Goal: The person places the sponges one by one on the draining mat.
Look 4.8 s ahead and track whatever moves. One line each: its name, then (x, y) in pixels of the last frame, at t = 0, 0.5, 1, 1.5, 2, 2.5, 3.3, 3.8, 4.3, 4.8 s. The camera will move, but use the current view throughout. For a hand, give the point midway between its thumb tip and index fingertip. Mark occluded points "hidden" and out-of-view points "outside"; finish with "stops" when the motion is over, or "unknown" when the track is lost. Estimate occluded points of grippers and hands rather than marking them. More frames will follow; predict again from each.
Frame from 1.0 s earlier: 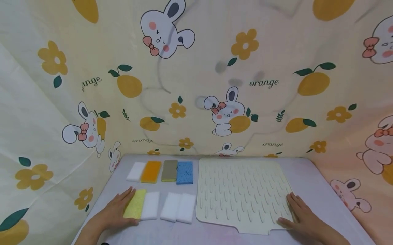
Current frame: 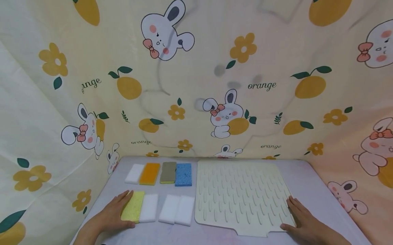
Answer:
yellow sponge: (133, 206) (133, 205) (133, 199) (143, 193) (161, 187) (182, 185) (209, 182) (219, 181) (229, 178) (241, 178)
white sponge: (149, 208) (149, 208) (152, 202) (158, 200) (174, 200) stops
left hand: (139, 208) (139, 207) (140, 201) (150, 193) (166, 188) (187, 185) (214, 182) (222, 180) (232, 178) (244, 177)

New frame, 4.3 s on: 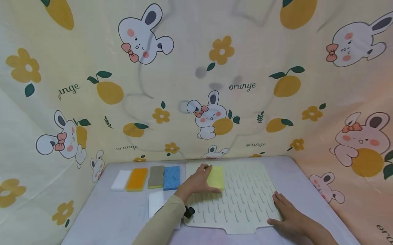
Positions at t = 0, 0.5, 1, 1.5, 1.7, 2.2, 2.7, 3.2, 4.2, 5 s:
yellow sponge: (215, 178) (227, 177) (233, 176) (237, 174) (241, 173) (244, 172) stops
left hand: (220, 178) (231, 176) (237, 176) (241, 173) (243, 173) (247, 172) (248, 172) (249, 171) (249, 172) (237, 173)

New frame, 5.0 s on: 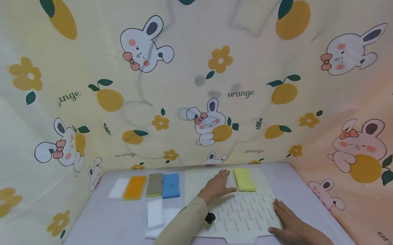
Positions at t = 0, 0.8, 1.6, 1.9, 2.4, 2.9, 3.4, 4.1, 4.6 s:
white sponge: (155, 213) (155, 213) (155, 213) (155, 213) (155, 213) (155, 212) (155, 211) (158, 210) (166, 204)
left hand: (237, 180) (209, 190) (177, 198) (168, 202) (159, 210) (157, 213) (157, 213) (161, 209) (168, 204)

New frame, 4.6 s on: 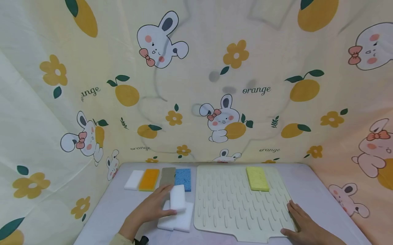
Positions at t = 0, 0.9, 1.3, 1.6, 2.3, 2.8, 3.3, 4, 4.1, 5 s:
white sponge: (177, 198) (186, 198) (192, 197) (199, 194) (209, 188) (214, 183) (223, 181) (231, 178) (231, 178) (238, 177)
left hand: (180, 198) (188, 198) (194, 197) (201, 194) (210, 187) (216, 183) (225, 181) (233, 178) (233, 178) (239, 177)

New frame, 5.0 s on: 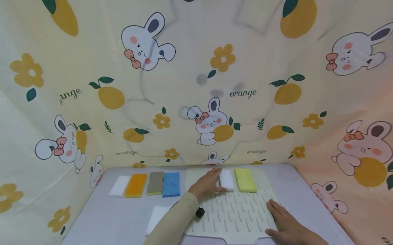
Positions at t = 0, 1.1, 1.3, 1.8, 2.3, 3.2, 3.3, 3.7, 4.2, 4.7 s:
left hand: (228, 179) (230, 179) (230, 179) (227, 180) (215, 181) (184, 180) (180, 179) (162, 178) (141, 182) (128, 183)

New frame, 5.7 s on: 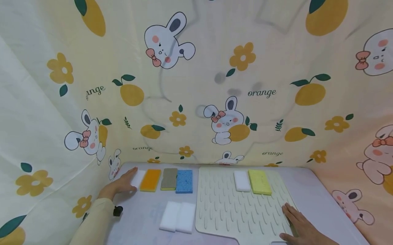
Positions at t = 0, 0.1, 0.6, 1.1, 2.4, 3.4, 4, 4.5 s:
white sponge: (138, 180) (138, 180) (138, 179) (137, 179) (143, 173) (181, 172) (201, 172) (212, 176)
left hand: (140, 178) (141, 178) (141, 179) (142, 180) (148, 173) (186, 171) (205, 172) (216, 175)

